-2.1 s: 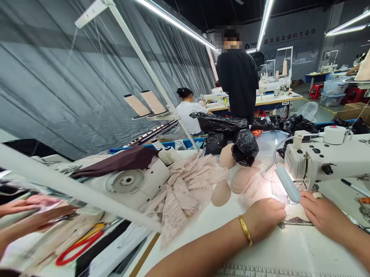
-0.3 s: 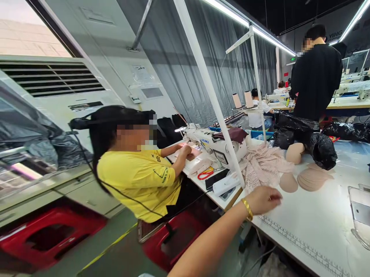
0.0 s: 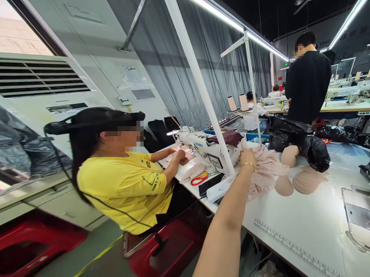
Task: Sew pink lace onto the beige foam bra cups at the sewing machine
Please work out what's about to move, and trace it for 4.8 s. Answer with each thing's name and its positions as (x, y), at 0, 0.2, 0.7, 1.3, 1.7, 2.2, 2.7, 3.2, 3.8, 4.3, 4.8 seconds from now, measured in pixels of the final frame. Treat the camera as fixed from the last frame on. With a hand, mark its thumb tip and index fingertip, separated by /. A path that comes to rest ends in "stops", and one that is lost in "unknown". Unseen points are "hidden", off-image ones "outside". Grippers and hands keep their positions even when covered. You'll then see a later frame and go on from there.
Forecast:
pink lace piece: hidden (250, 160) (327, 242) outside (340, 248) (348, 266) (366, 245) outside (357, 268) (346, 259) (337, 250)
left hand: (257, 155)/(253, 152) (257, 148)/(252, 145) (365, 266)/(349, 262) (367, 274)/(354, 264) (350, 240)/(349, 234) outside (339, 213)/(329, 214) outside/(349, 236) (366, 238)/(335, 229) (303, 167)/(294, 153) (304, 165)/(301, 164)

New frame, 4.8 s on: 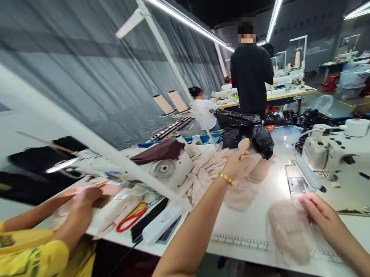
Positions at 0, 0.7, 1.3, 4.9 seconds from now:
pink lace piece: (288, 231) (324, 276) (280, 174) (291, 221)
beige foam bra cup: (250, 163) (298, 263) (292, 186) (311, 224)
left hand: (254, 160)/(252, 160) (312, 263)/(307, 231) (297, 205)/(295, 207) (290, 206)/(293, 203)
right hand: (305, 200)/(302, 211) (313, 233)/(307, 238) (317, 202)/(303, 201) unknown

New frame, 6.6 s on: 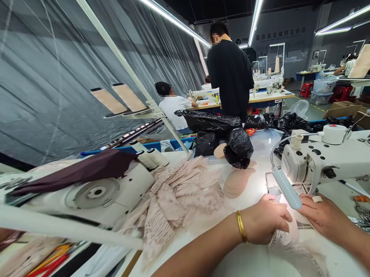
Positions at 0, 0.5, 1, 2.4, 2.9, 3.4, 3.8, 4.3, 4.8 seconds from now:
pink lace piece: (292, 239) (292, 235) (291, 229) (288, 209) (288, 208) (287, 205) (287, 204) (289, 205) (283, 199)
beige foam bra cup: (287, 227) (287, 224) (286, 216) (282, 200) (287, 205) (287, 204) (286, 203) (288, 203) (283, 199)
left hand: (274, 231)/(282, 239) (276, 230)/(280, 237) (272, 217)/(273, 223) unknown
right hand: (304, 210)/(295, 215) (307, 209)/(293, 210) (306, 213)/(294, 215) (312, 205)/(299, 197) (308, 205)/(299, 209) (307, 205)/(288, 196) (308, 203)/(295, 199) (306, 202)/(299, 198) (308, 216)/(299, 221)

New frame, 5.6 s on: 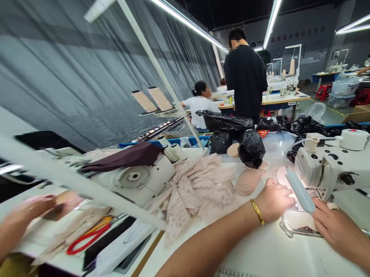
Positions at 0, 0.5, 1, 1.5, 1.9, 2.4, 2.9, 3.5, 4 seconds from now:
pink lace piece: (289, 196) (287, 180) stops
pink lace piece: (217, 196) (211, 219) outside (262, 267) (266, 273) outside outside (278, 215) (275, 199)
beige foam bra cup: (289, 196) (287, 180) stops
beige foam bra cup: hidden hidden hidden hidden hidden hidden (274, 251) (284, 212) (288, 206)
left hand: (291, 205)/(290, 207) (227, 238)/(231, 225) outside/(264, 271) (266, 222)/(255, 226) (266, 233)/(252, 235) (271, 168)/(268, 162) (280, 238)/(274, 239) (278, 233)/(277, 238) (287, 218)/(285, 223)

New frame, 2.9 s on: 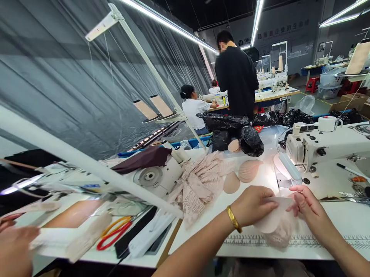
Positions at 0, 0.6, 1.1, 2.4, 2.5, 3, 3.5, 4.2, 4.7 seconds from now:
pink lace piece: (284, 229) (270, 183) (269, 177) (269, 168) (269, 167) (268, 165) (269, 174) (260, 214) (267, 208)
beige foam bra cup: (272, 215) (278, 187) (282, 185) (279, 178) (279, 178) (276, 174) (275, 178) (277, 217) (286, 220)
left hand: (276, 204)/(271, 207) (275, 203)/(274, 206) (282, 194)/(280, 198) (290, 190)/(288, 187) (290, 190)/(288, 187) (288, 184)/(288, 182) (283, 192)/(286, 188) (265, 212)/(271, 207) (271, 201)/(281, 200)
right hand: (295, 194)/(290, 192) (295, 194)/(286, 194) (303, 192)/(292, 194) (303, 190)/(295, 193) (302, 190)/(295, 194) (303, 190)/(298, 194) (294, 191)/(290, 185) unknown

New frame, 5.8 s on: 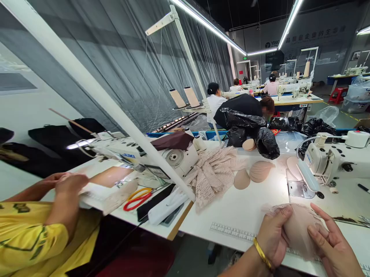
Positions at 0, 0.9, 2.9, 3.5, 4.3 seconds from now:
pink lace piece: (283, 215) (307, 232) (304, 212) (304, 202) (303, 196)
beige foam bra cup: (302, 229) (303, 217) (302, 206) (303, 198) (302, 194)
left hand: (291, 205)/(296, 206) (293, 233)/(297, 240) (285, 202)/(293, 205) (293, 203)/(300, 199) (292, 219)/(294, 204)
right hand: (313, 223)/(311, 204) (312, 208)/(307, 214) unknown

